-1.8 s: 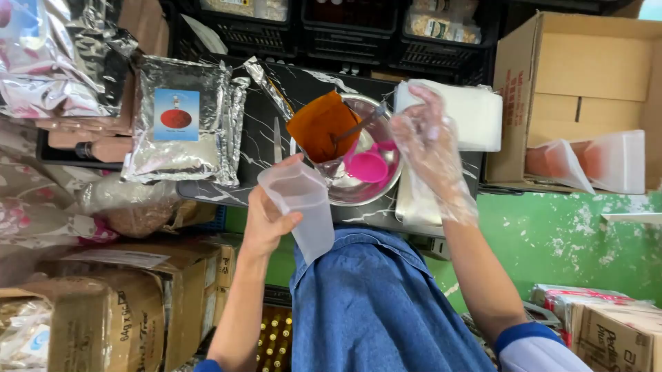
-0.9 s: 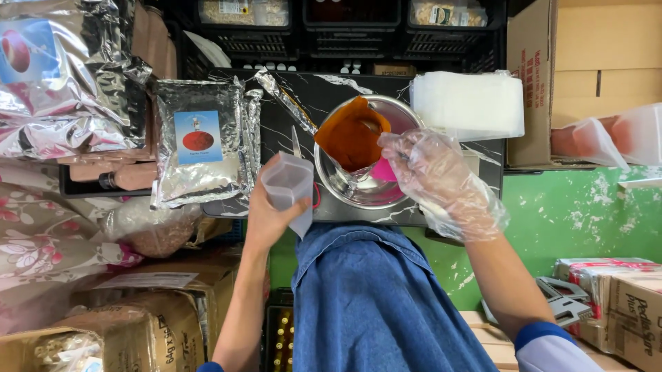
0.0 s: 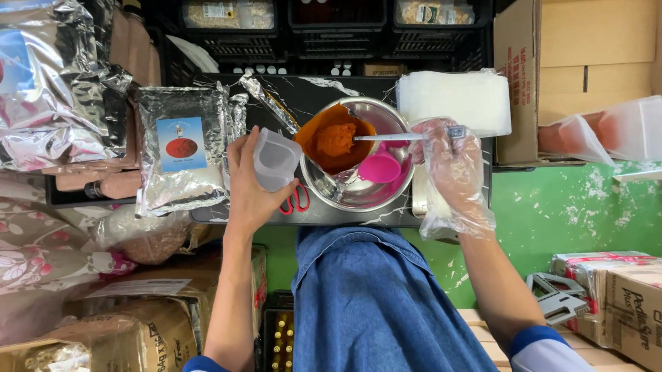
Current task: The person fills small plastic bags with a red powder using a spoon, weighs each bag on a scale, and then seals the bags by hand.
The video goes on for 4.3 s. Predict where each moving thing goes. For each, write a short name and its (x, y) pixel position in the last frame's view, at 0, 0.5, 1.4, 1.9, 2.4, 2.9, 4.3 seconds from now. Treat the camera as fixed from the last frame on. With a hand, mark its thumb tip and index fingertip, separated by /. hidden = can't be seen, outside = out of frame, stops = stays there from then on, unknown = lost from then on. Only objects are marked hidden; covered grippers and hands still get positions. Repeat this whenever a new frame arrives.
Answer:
small clear plastic pouch: (275, 160) (284, 158) (303, 148) (282, 155) (280, 162) (283, 163) (293, 154)
long-handled metal spoon: (389, 137) (405, 135) (340, 159) (395, 124) (362, 152) (369, 144) (423, 118)
left hand: (297, 183)/(258, 130) (299, 184)/(276, 126) (330, 168)/(289, 112) (305, 168)/(263, 127) (304, 177)/(262, 137) (308, 178)/(266, 138) (310, 174)/(287, 123)
right hand: (427, 121)/(407, 131) (451, 115)/(432, 122) (355, 138)/(350, 155) (438, 135)/(426, 122) (363, 160)/(361, 155) (387, 127)/(374, 134) (479, 88)/(458, 105)

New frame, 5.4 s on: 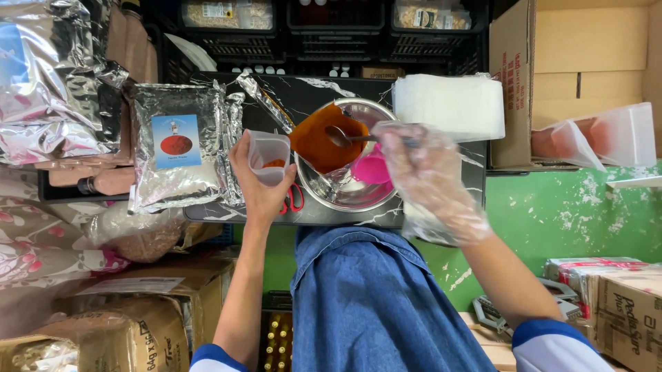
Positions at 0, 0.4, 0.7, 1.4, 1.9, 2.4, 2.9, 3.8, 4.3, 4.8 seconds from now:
small clear plastic pouch: (268, 158) (267, 159) (271, 157) (269, 155) (268, 155) (269, 155) (289, 156) (277, 157) (268, 159) (268, 154)
long-handled metal spoon: (368, 138) (362, 145) (383, 134) (393, 132) (395, 133) (398, 130) (401, 128) (409, 126) (353, 140) (387, 133)
left hand: (296, 167)/(246, 133) (294, 167)/(246, 133) (297, 166)/(251, 127) (294, 170)/(253, 127) (294, 170)/(252, 127) (293, 169)/(253, 125) (307, 177)/(286, 123) (298, 167)/(258, 128) (292, 169)/(250, 132) (292, 166)/(249, 127)
right hand: (375, 132)/(376, 137) (384, 135)/(371, 138) (435, 115)/(415, 122) (447, 111)/(425, 122) (451, 112)/(432, 125) (456, 109)/(436, 120) (472, 96)/(444, 116) (473, 118)/(457, 134) (368, 145)/(360, 146) (437, 113)/(420, 121)

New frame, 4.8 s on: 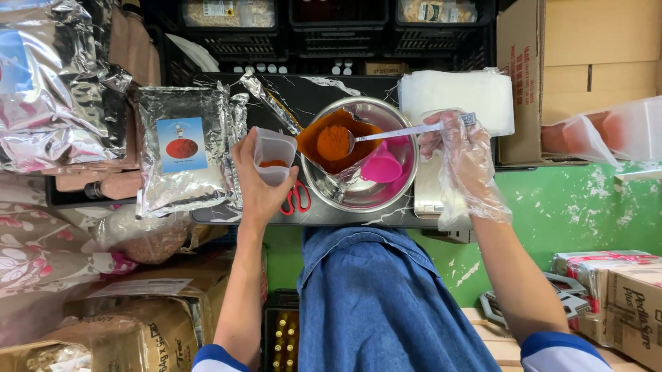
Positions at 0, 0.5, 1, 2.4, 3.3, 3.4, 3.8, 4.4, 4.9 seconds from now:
small clear plastic pouch: (274, 157) (279, 156) (287, 156) (287, 159) (276, 158) (275, 158) (281, 158) (301, 155) (303, 159)
long-handled metal spoon: (395, 133) (401, 133) (423, 130) (392, 142) (400, 140) (402, 140) (412, 137) (337, 184) (340, 185)
left hand: (299, 168)/(255, 130) (302, 170)/(260, 129) (305, 171)/(272, 125) (312, 169)/(267, 131) (302, 168)/(256, 130) (300, 168)/(254, 129) (302, 172)/(263, 130) (332, 171)/(280, 123) (329, 172)/(277, 131)
right hand: (446, 113)/(429, 121) (457, 114)/(440, 121) (487, 108)/(470, 117) (414, 140)/(397, 141) (457, 122)/(429, 133) (462, 120)/(433, 133) (480, 119)/(453, 133) (367, 209)/(354, 200) (399, 221)/(373, 198)

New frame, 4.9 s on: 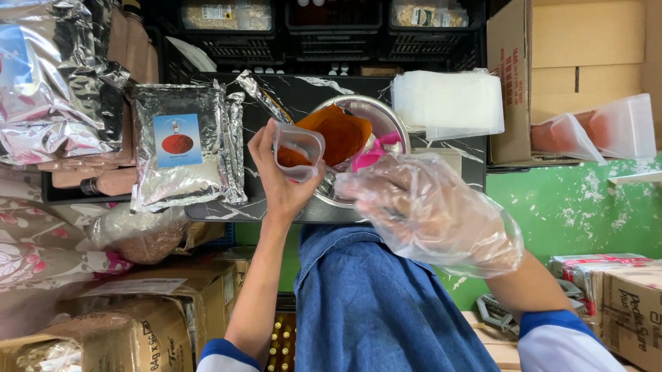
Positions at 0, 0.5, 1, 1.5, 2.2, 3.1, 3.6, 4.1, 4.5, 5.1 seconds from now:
small clear plastic pouch: (297, 151) (297, 153) (290, 151) (265, 155) (266, 154) (295, 144) (284, 151) (263, 155) (253, 161) (395, 217)
long-handled metal spoon: (331, 170) (330, 162) (420, 121) (359, 137) (382, 133) (374, 142) (329, 170) (399, 130) (355, 144) (365, 148)
left hand: (323, 165)/(272, 123) (322, 165)/(271, 124) (315, 159)/(264, 124) (291, 161)/(242, 129) (294, 162)/(244, 123) (311, 162)/(268, 112) (310, 162)/(251, 124) (289, 158)/(231, 129) (287, 169)/(214, 127) (397, 264)/(409, 161)
right hand: (388, 206)/(363, 183) (366, 187)/(348, 173) (487, 97)/(456, 111) (368, 130)/(364, 135) (419, 113)/(402, 124) (444, 130)/(411, 142) (373, 189)/(355, 178) (450, 130)/(430, 136) (380, 135)/(376, 132) (461, 193)/(493, 149)

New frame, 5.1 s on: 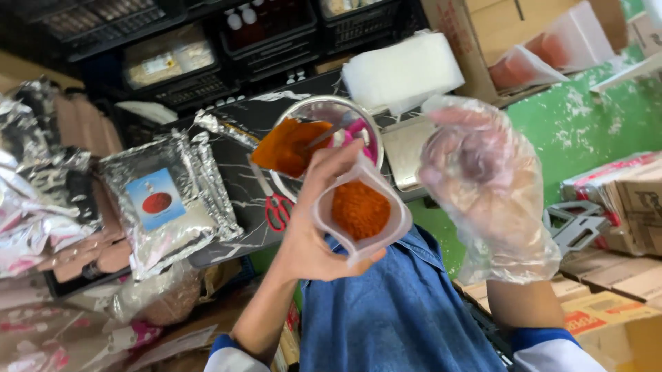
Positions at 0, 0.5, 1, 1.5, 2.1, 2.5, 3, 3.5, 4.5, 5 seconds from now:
small clear plastic pouch: (361, 210) (489, 150) (457, 140) (453, 142) (453, 142) (441, 146) (397, 196) (209, 230) (234, 192) (244, 180)
long-handled metal spoon: (322, 136) (322, 136) (322, 136) (322, 136) (322, 136) (322, 136) (322, 136) (321, 142) (350, 129) (354, 125)
left hand: (380, 253)/(357, 152) (497, 186)/(494, 100) (468, 155)/(448, 106) (466, 183)/(400, 125) (462, 190)/(395, 135) (466, 171)/(418, 117) (435, 219)/(372, 155) (251, 224)/(181, 203) (266, 193)/(205, 169) (273, 185)/(217, 156)
right hand: (414, 166)/(429, 114) (545, 132)/(564, 62) (564, 107)/(562, 55) (546, 123)/(539, 96) (549, 119)/(547, 96) (535, 122)/(532, 102) (437, 116)/(429, 95) (320, 132)/(315, 134) (392, 110)/(392, 125) (392, 104)/(392, 122)

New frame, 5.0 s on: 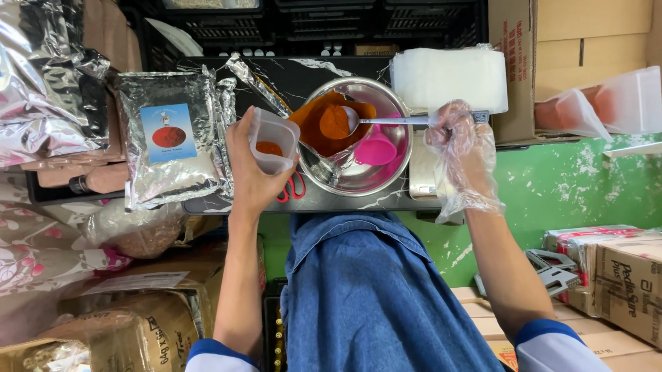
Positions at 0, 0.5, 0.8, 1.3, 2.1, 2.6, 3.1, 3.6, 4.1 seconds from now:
small clear plastic pouch: (273, 143) (273, 144) (275, 144) (277, 146) (284, 142) (293, 146) (278, 143) (316, 182) (475, 169)
long-handled metal spoon: (399, 121) (399, 121) (398, 122) (399, 120) (414, 123) (328, 182) (404, 122) (372, 121) (372, 121)
left hand: (299, 156)/(252, 110) (298, 157)/(252, 111) (299, 158)/(254, 112) (301, 159)/(256, 112) (307, 158)/(265, 109) (322, 160)/(267, 112) (308, 154)/(252, 112) (344, 218)/(312, 136) (492, 193)/(478, 120)
right hand: (445, 112)/(438, 129) (447, 110)/(443, 125) (444, 110)/(439, 126) (447, 111)/(442, 125) (471, 117)/(473, 134) (392, 183)/(392, 188) (462, 129)/(467, 147) (430, 104)/(430, 83) (599, 189)/(543, 123)

